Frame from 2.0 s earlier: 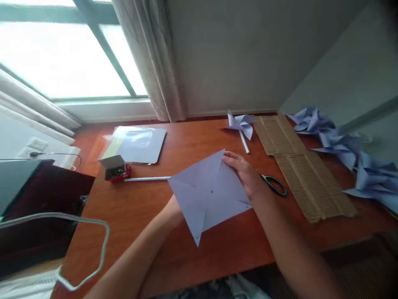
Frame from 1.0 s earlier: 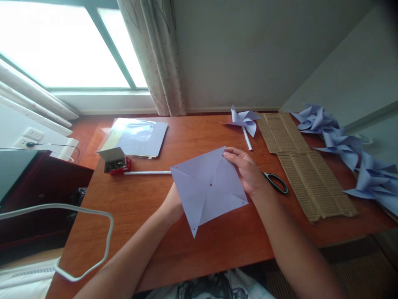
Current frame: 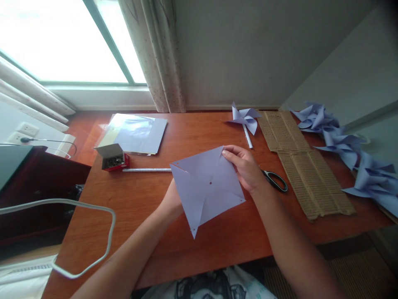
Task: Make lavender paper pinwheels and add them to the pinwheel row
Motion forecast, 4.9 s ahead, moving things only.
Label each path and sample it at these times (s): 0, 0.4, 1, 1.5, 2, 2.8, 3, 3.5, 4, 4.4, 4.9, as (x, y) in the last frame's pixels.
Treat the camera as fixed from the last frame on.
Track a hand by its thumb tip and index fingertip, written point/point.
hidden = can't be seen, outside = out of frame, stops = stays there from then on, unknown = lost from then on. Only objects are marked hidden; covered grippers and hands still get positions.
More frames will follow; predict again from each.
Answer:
lavender paper pinwheel: (210, 184) (210, 182) (211, 177) (198, 175) (193, 174) (202, 179) (207, 183) (203, 180) (202, 181) (201, 180) (196, 174)
right hand: (222, 152)/(221, 151) (222, 151)/(221, 150) (224, 148)/(224, 147) (212, 168)/(204, 168) (208, 171)/(201, 173) (205, 170)/(199, 151) (209, 165)/(201, 166) (205, 172)/(201, 172) (205, 171)/(200, 173) (204, 172)/(200, 173) (203, 177)/(196, 171)

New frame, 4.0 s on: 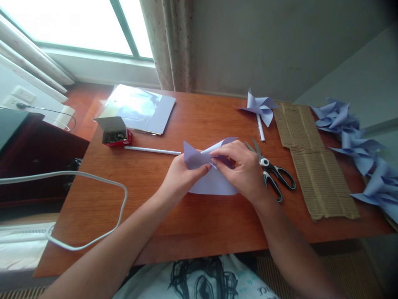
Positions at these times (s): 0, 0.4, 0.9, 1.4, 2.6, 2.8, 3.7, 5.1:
lavender paper pinwheel: (210, 167) (210, 166) (206, 159) (197, 148) (194, 148) (198, 149) (203, 150) (204, 151)
left hand: (216, 167)/(211, 159) (216, 168)/(210, 159) (208, 158)/(203, 154) (195, 148)/(191, 148) (195, 150)/(192, 147) (199, 152)/(198, 149) (208, 158)/(207, 153) (209, 164)/(210, 163)
right hand: (215, 157)/(210, 158) (214, 158)/(210, 158) (214, 163)/(207, 155) (188, 185)/(187, 187) (199, 172)/(194, 172) (205, 166)/(200, 165) (216, 154)/(211, 155) (215, 166)/(215, 135)

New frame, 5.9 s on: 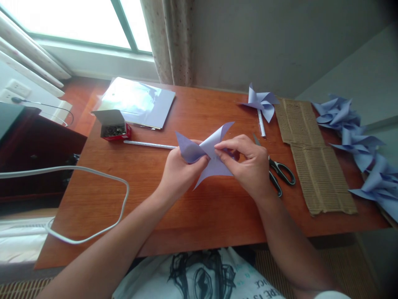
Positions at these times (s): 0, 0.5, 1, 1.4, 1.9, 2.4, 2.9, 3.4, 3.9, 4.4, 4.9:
lavender paper pinwheel: (209, 153) (209, 153) (209, 153) (208, 154) (202, 147) (203, 149) (202, 149) (201, 148) (204, 151) stops
left hand: (212, 158)/(210, 153) (211, 159)/(209, 154) (213, 158)/(210, 153) (213, 158)/(209, 152) (201, 147)/(197, 141) (204, 149)/(200, 144) (201, 148)/(200, 143) (203, 149)/(200, 144) (209, 153)/(204, 147) (214, 156)/(209, 152) (209, 153)/(204, 151)
right hand: (218, 151)/(215, 149) (217, 152)/(215, 150) (216, 152)/(215, 150) (217, 152)/(214, 152) (233, 162)/(223, 162) (223, 166)/(214, 169) (222, 167)/(216, 169) (213, 155)/(213, 157) (213, 153)/(214, 157) (217, 153)/(216, 157) (216, 153)/(219, 155)

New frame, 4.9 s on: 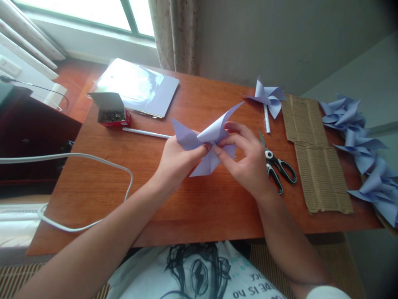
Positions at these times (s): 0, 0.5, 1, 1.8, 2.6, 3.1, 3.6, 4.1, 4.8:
lavender paper pinwheel: (210, 142) (221, 149) (225, 153) (209, 138) (210, 141) (210, 142) (212, 141) (233, 146) (246, 166)
small metal thumbtack: hidden hidden hidden (245, 130) hidden hidden hidden (233, 149) (243, 168)
left hand: (214, 145)/(208, 143) (220, 156)/(221, 145) (222, 158)/(225, 148) (209, 141)/(205, 134) (214, 145)/(206, 137) (215, 144)/(208, 138) (219, 144)/(211, 137) (232, 152)/(222, 141) (245, 172)/(241, 164)
right hand: (222, 146)/(224, 148) (228, 151)/(225, 147) (228, 163)/(227, 160) (244, 131)/(245, 129) (218, 144)/(214, 144) (219, 143)/(217, 144) (222, 142)/(219, 142) (253, 150)/(251, 145) (255, 177)/(246, 175)

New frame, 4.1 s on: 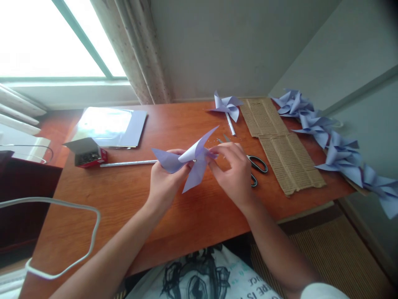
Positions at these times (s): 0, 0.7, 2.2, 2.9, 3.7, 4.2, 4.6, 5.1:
lavender paper pinwheel: (193, 159) (203, 172) (256, 177) (278, 195) (307, 206) (316, 195) (315, 194) (314, 175)
small metal thumbtack: (194, 161) (202, 175) (254, 178) hidden hidden hidden hidden hidden
left hand: (194, 163)/(186, 156) (203, 178)/(203, 171) (236, 178)/(231, 147) (276, 200)/(270, 185) (317, 214)/(307, 206) (317, 201)/(315, 200) (315, 202)/(314, 201) (311, 183)/(317, 177)
right hand: (209, 157)/(207, 154) (207, 180)/(207, 180) (261, 179)/(249, 182) (284, 192)/(272, 194) (311, 205)/(304, 198) (321, 201)/(314, 193) (319, 198)/(310, 189) (318, 176)/(315, 169)

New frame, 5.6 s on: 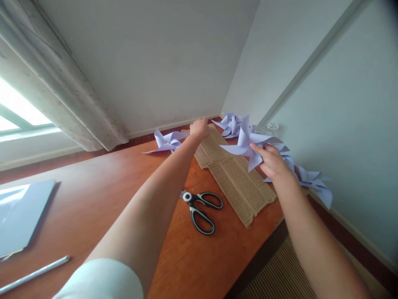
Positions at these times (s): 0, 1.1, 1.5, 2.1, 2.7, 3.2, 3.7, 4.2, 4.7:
lavender paper pinwheel: (248, 145) (213, 121) (213, 122) (211, 122) (211, 121) (210, 121) (211, 124) (211, 126) (207, 132)
left hand: (211, 128)/(209, 124) (204, 125)/(204, 125) (204, 125)/(204, 126) (203, 124)/(205, 124) (201, 125)/(204, 125) (200, 125)/(204, 124) (199, 126)/(202, 122) (194, 125)/(197, 117) (159, 196)/(168, 189)
right hand: (249, 145)/(249, 140) (212, 121)/(214, 121) (212, 123)/(213, 122) (211, 124)/(211, 121) (210, 123)/(210, 120) (210, 123)/(211, 118) (213, 119)/(215, 118) (218, 124)/(216, 120) (166, 190)/(161, 193)

